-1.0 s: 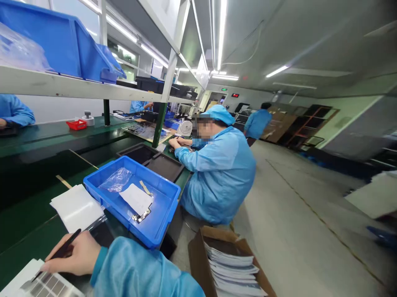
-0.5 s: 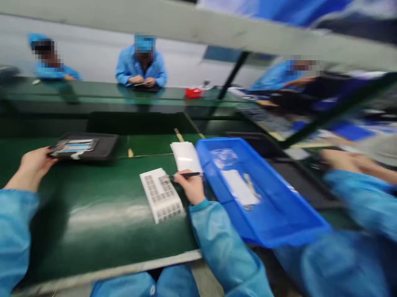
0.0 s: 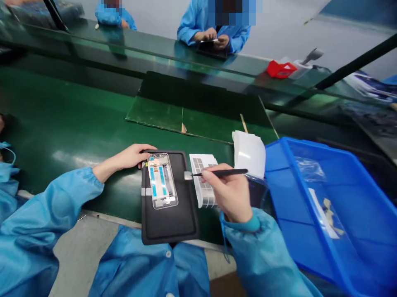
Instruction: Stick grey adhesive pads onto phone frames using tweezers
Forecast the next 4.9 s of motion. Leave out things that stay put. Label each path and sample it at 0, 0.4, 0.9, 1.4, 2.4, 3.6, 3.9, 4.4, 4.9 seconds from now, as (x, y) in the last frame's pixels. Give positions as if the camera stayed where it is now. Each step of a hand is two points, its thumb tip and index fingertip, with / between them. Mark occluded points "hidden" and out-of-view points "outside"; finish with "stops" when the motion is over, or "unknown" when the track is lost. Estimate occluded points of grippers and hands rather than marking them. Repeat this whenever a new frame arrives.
black tweezers: (222, 172) (187, 165) (189, 165) (190, 166) (182, 164) stops
grey adhesive pad: (188, 175) (163, 169) (164, 169) (164, 169) (159, 168) stops
left hand: (150, 156)/(157, 152) (154, 164)/(158, 161) (154, 178)/(159, 171) (155, 179)/(159, 171) (151, 173)/(151, 171) (151, 175)/(152, 172) (152, 175)/(152, 172) (152, 175)/(153, 171) (154, 179)/(157, 171)
right hand: (203, 171)/(206, 172) (171, 165)/(176, 167) (174, 164)/(178, 166) (175, 165)/(177, 166) (168, 165)/(171, 166) stops

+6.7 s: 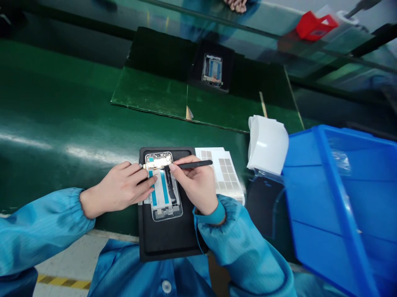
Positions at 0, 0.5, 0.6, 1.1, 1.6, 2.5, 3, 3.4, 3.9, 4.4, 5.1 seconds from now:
black tweezers: (190, 165) (189, 164) (189, 165) (195, 162) (239, 178) (219, 186) (306, 180) (266, 184) (253, 185) stops
black tray with phone frame: (169, 203) (169, 203) (169, 203) (168, 198) (56, 159) hidden hidden hidden hidden hidden hidden
black tray with phone frame: (212, 68) (212, 68) (212, 68) (212, 68) (212, 68) (188, 73) (174, 134) (161, 191) (165, 193) stops
left hand: (150, 187)/(155, 176) (149, 185)/(154, 172) (150, 184)/(153, 171) (141, 175)/(131, 180) (70, 108)/(65, 109) (169, 71)/(164, 71) unknown
right hand: (171, 165)/(174, 165) (171, 165)/(175, 165) (171, 165)/(175, 165) (177, 161)/(179, 161) (224, 173)/(223, 173) (215, 181)/(209, 181) (278, 176)/(273, 173) (248, 185)/(245, 181) (234, 184)/(234, 181) stops

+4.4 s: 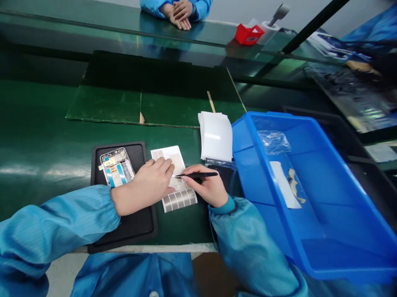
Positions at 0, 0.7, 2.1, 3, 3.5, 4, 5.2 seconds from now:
black tweezers: (197, 175) (198, 174) (196, 196) (176, 191) (173, 184) (140, 168) (136, 167)
grey adhesive pad: hidden (175, 177) (161, 198) (147, 194) (146, 189) (117, 179) (117, 174)
left hand: (173, 188)/(173, 166) (173, 188)/(173, 166) (159, 194)/(162, 196) (140, 191)/(144, 193) (132, 194)/(129, 186) (121, 213)/(121, 210) (105, 181)/(107, 178)
right hand: (183, 176)/(185, 174) (183, 176)/(185, 174) (177, 197)/(182, 194) (158, 194)/(164, 190) (155, 185)/(162, 183) (119, 172)/(129, 171) (121, 170)/(124, 170)

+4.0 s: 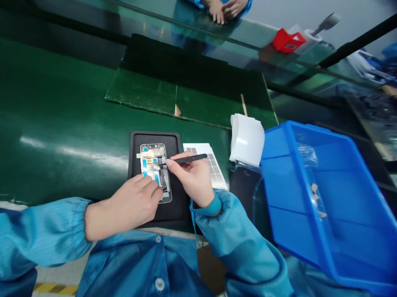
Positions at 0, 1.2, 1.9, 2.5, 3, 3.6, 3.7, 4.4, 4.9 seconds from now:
black tweezers: (185, 159) (177, 158) (177, 158) (176, 158) (177, 157) (180, 157) (181, 156) (236, 171) (290, 241)
left hand: (155, 199)/(155, 196) (142, 166)/(141, 164) (142, 166)/(140, 164) (142, 168)/(145, 163) (143, 172)/(149, 164) (143, 173)/(152, 161) (143, 173)/(153, 162) (137, 155)/(140, 149) (213, 175)/(211, 171)
right hand: (165, 160)/(171, 160) (159, 158)/(162, 159) (159, 158)/(161, 159) (159, 158)/(161, 159) (161, 158)/(163, 159) (164, 156)/(165, 156) (164, 156)/(166, 156) (209, 166)/(213, 165) (267, 226)/(267, 223)

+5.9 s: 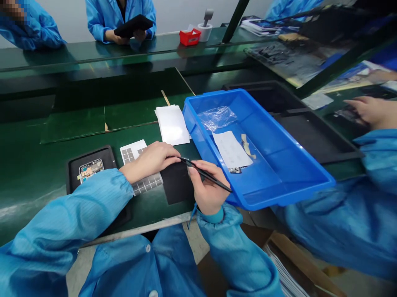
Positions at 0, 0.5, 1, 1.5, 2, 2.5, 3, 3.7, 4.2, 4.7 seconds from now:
black tweezers: (208, 176) (207, 176) (205, 175) (205, 163) (116, 159) (103, 158) (103, 159) (103, 160) (106, 160) (113, 151)
black tray with phone frame: (96, 186) (96, 186) (96, 186) (96, 186) (96, 186) (96, 186) (96, 186) (96, 186) (96, 186) (87, 189)
clear bag with black sheet: (179, 180) (176, 181) (176, 181) (174, 166) stops
left hand: (180, 159)/(180, 161) (180, 161)/(180, 163) (179, 161)/(178, 162) (155, 147)/(159, 139) (77, 169)/(82, 167) (82, 175)/(88, 170) (83, 174)/(88, 170) (82, 175)/(88, 171) (86, 179)/(92, 173) (76, 180)/(73, 176)
right hand: (192, 169)/(196, 166) (192, 169)/(196, 167) (190, 168)/(194, 167) (186, 158)/(190, 158) (102, 163)/(113, 163) (90, 165)/(97, 165) (91, 166)/(96, 165) (92, 166)/(96, 165) (94, 167)/(98, 166) (98, 154)/(106, 154)

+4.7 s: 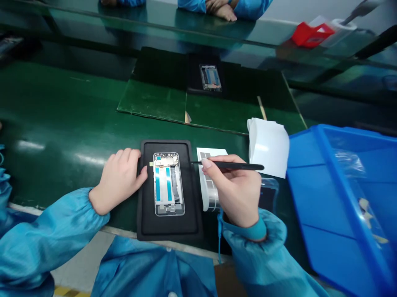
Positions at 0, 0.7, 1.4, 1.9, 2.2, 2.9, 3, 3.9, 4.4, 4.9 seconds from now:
black tweezers: (228, 165) (233, 199) (224, 214) (283, 195) (303, 202) (255, 196) (254, 197) (255, 199) (254, 199) (279, 208)
black tray with phone frame: (169, 190) (96, 137) (96, 137) hidden hidden hidden hidden hidden hidden hidden
black tray with phone frame: (207, 75) (207, 75) (194, 74) (166, 136) (148, 176) (163, 193) stops
grey adhesive pad: hidden hidden hidden hidden hidden hidden hidden (224, 193) (224, 193) (228, 201)
left hand: (146, 167)/(141, 159) (139, 105)/(133, 99) (180, 81)/(178, 80) unknown
right hand: (202, 158)/(207, 161) (217, 191)/(218, 193) (212, 202)/(216, 203) (259, 184)/(260, 184) (277, 193)/(273, 189) (236, 192)/(237, 191) (235, 193)/(236, 191) (233, 195)/(236, 192) (233, 194)/(235, 192) (250, 203)/(254, 200)

